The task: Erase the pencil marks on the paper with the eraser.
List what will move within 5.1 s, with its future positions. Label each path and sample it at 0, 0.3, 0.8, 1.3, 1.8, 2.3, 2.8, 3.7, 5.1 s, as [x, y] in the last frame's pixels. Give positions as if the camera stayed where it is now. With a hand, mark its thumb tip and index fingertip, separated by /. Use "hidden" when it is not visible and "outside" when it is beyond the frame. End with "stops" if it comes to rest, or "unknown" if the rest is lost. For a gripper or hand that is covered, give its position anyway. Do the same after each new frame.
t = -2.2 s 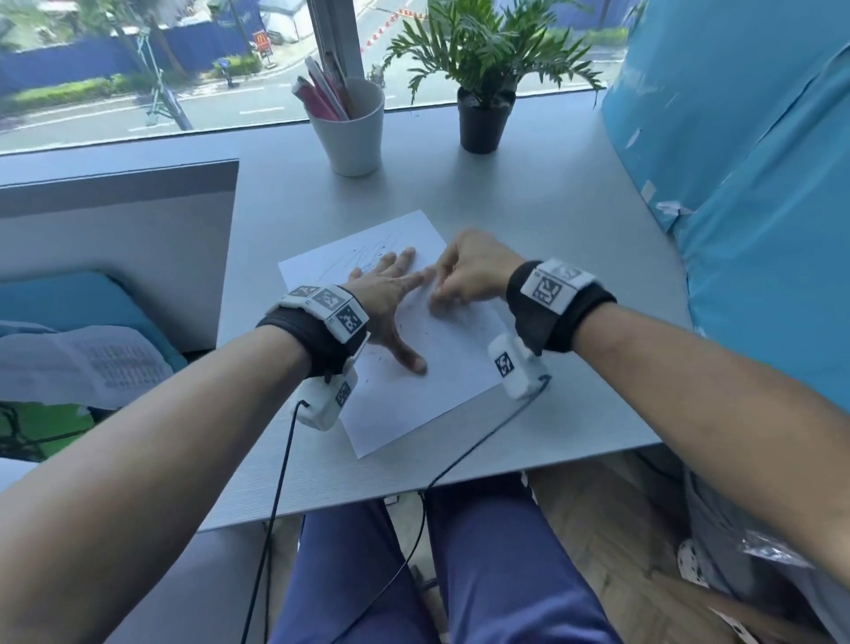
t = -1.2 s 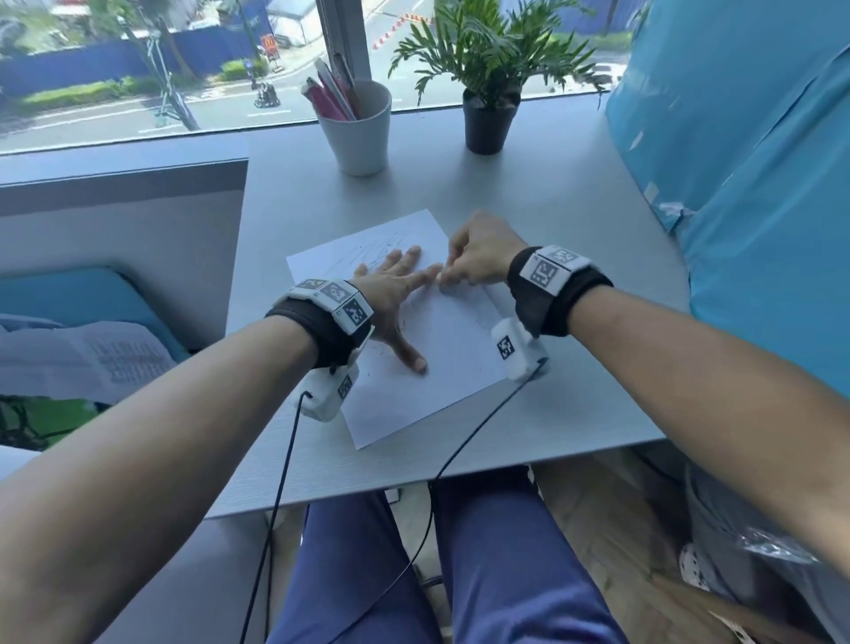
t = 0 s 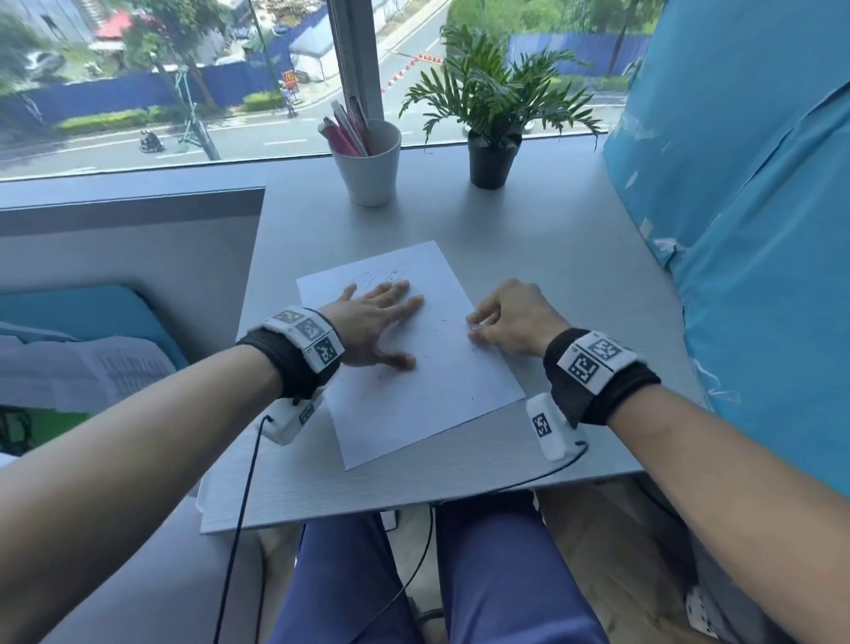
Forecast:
left hand: [413, 362]/[417, 293] [453, 444]/[491, 387] [426, 382]/[441, 326] [388, 359]/[388, 321] [397, 380]/[403, 294] [395, 384]/[399, 291] [393, 393]/[399, 291] [390, 401]/[400, 293] [392, 402]/[387, 283]
right hand: [471, 335]/[468, 323] [470, 336]/[467, 325] [473, 337]/[465, 326] [464, 303]/[457, 303] [405, 298]/[417, 300] [414, 295]/[421, 294] [396, 352]/[400, 347] [407, 292]/[413, 289] [397, 304]/[404, 302]

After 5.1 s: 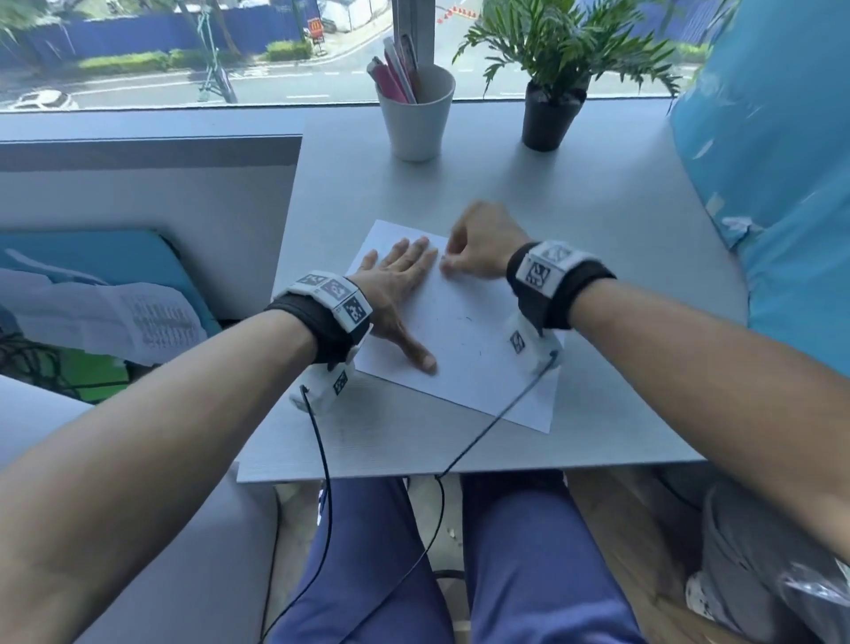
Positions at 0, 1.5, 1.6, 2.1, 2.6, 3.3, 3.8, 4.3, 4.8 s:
small white eraser: hidden [528, 322] [527, 322] [526, 322] [526, 322] [449, 270] [450, 274] [525, 299] [526, 295]
left hand: [432, 369]/[431, 245] [443, 355]/[420, 287] [465, 365]/[437, 289] [467, 346]/[444, 271] [424, 299]/[389, 240] [470, 352]/[439, 260] [470, 354]/[439, 260] [459, 326]/[438, 259] [427, 301]/[409, 254]
right hand: [443, 268]/[450, 266] [529, 328]/[527, 316] [532, 326]/[527, 315] [533, 324]/[528, 313] [530, 325]/[529, 315] [455, 276]/[454, 271] [456, 280]/[457, 276] [529, 301]/[525, 295] [530, 299]/[529, 292]

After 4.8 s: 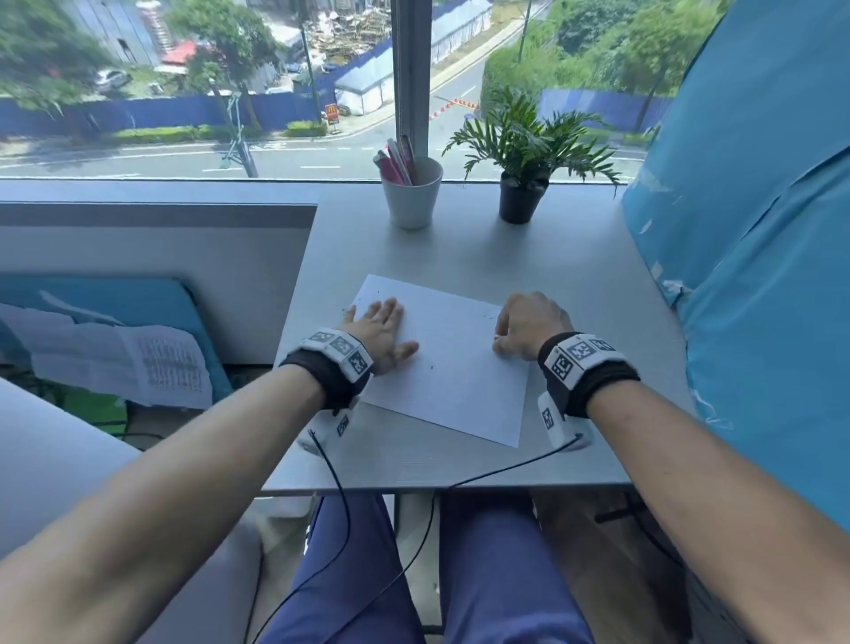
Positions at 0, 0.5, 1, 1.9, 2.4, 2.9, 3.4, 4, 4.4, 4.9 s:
white sheet of paper: [436, 357] [436, 357] [436, 357] [436, 357] [436, 357] [436, 357] [432, 347] [427, 349] [427, 349] [424, 340]
small white eraser: [497, 339] [434, 357] [413, 345] [401, 386] [425, 342] [419, 379] [471, 353] [469, 350] [471, 349] [467, 364]
left hand: [414, 342]/[401, 303] [402, 411]/[402, 326] [402, 414]/[403, 327] [402, 414]/[404, 326] [404, 413]/[405, 327] [406, 413]/[404, 326] [400, 367]/[393, 319] [424, 411]/[404, 342] [404, 383]/[401, 326] [430, 386]/[435, 340]
right hand: [500, 342]/[499, 336] [440, 363]/[436, 364] [414, 350]/[414, 349] [407, 389]/[407, 389] [428, 346]/[429, 347] [425, 379]/[424, 380] [471, 355]/[473, 354] [472, 352]/[471, 352] [474, 352]/[470, 353] [469, 364]/[470, 362]

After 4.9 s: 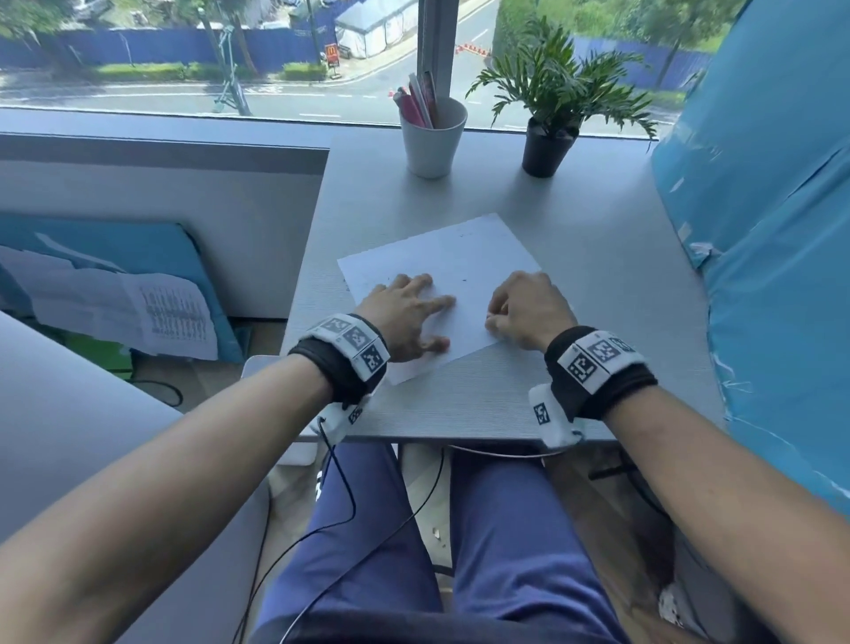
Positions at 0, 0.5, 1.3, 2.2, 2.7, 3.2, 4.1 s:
white sheet of paper: [445, 292] [436, 297] [437, 295] [437, 295] [437, 295] [433, 296] [461, 288]
left hand: [450, 339]/[454, 294] [456, 352]/[471, 283] [456, 354]/[475, 282] [453, 359]/[471, 281] [453, 360]/[469, 277] [445, 330]/[456, 276] [447, 345]/[438, 283]
right hand: [489, 319]/[491, 317] [486, 308]/[490, 309] [481, 302]/[485, 306] [451, 323]/[455, 325] [450, 319]/[453, 322] [476, 290]/[482, 288] [504, 303]/[509, 302]

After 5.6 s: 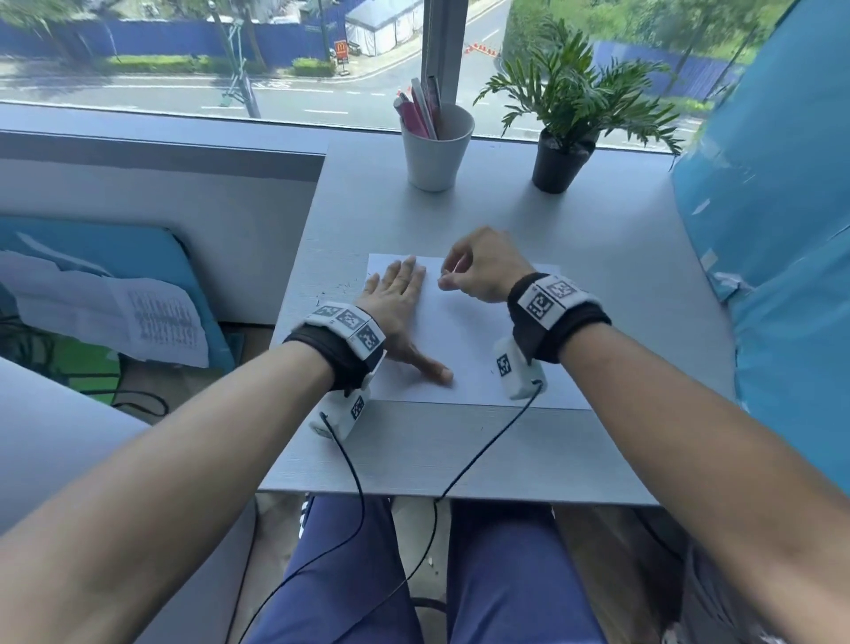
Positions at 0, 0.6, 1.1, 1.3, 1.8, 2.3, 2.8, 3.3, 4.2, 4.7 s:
left hand: [449, 377]/[419, 265] [426, 368]/[415, 260] [426, 370]/[409, 259] [426, 369]/[410, 259] [426, 369]/[408, 258] [426, 370]/[413, 260] [424, 373]/[418, 262] stops
right hand: [440, 285]/[446, 278] [429, 269]/[435, 268] [415, 318]/[421, 314] [424, 268]/[429, 266] [420, 327]/[423, 322] [430, 287]/[433, 283] [427, 303]/[432, 296] [431, 309]/[433, 304] [446, 287]/[451, 281] [433, 319]/[437, 313]

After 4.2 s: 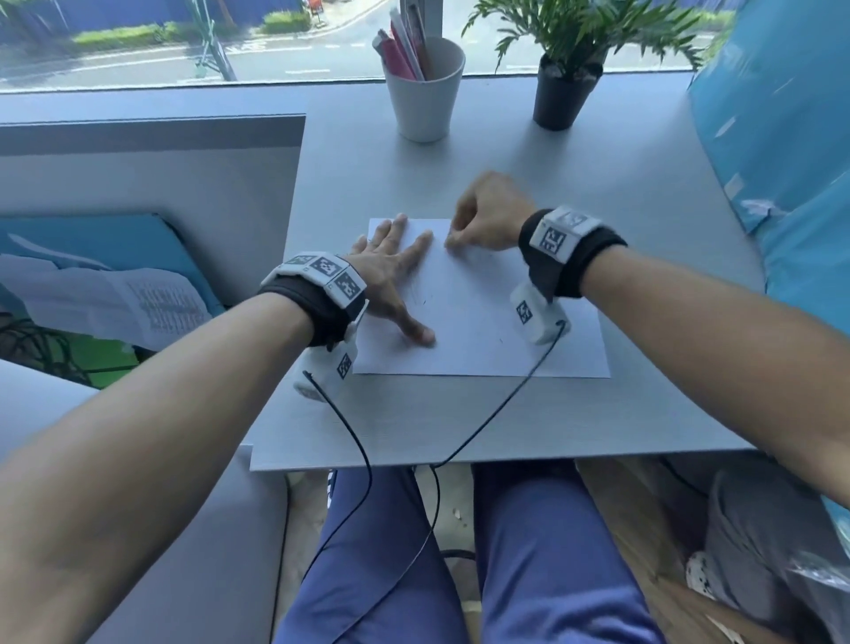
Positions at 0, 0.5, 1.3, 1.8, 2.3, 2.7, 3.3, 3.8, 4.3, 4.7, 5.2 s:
left hand: [432, 341]/[427, 229] [431, 343]/[428, 231] [431, 344]/[440, 238] [431, 345]/[439, 239] [430, 347]/[439, 240] [429, 347]/[437, 241] [428, 353]/[440, 242] [426, 353]/[441, 241] stops
right hand: [449, 246]/[454, 239] [438, 282]/[442, 275] [447, 280]/[453, 272] [450, 275]/[455, 269] [444, 302]/[449, 293] [441, 329]/[449, 321] [444, 309]/[450, 302] [453, 278]/[458, 270] [449, 310]/[454, 304] [445, 344]/[451, 336] [453, 281]/[464, 270]

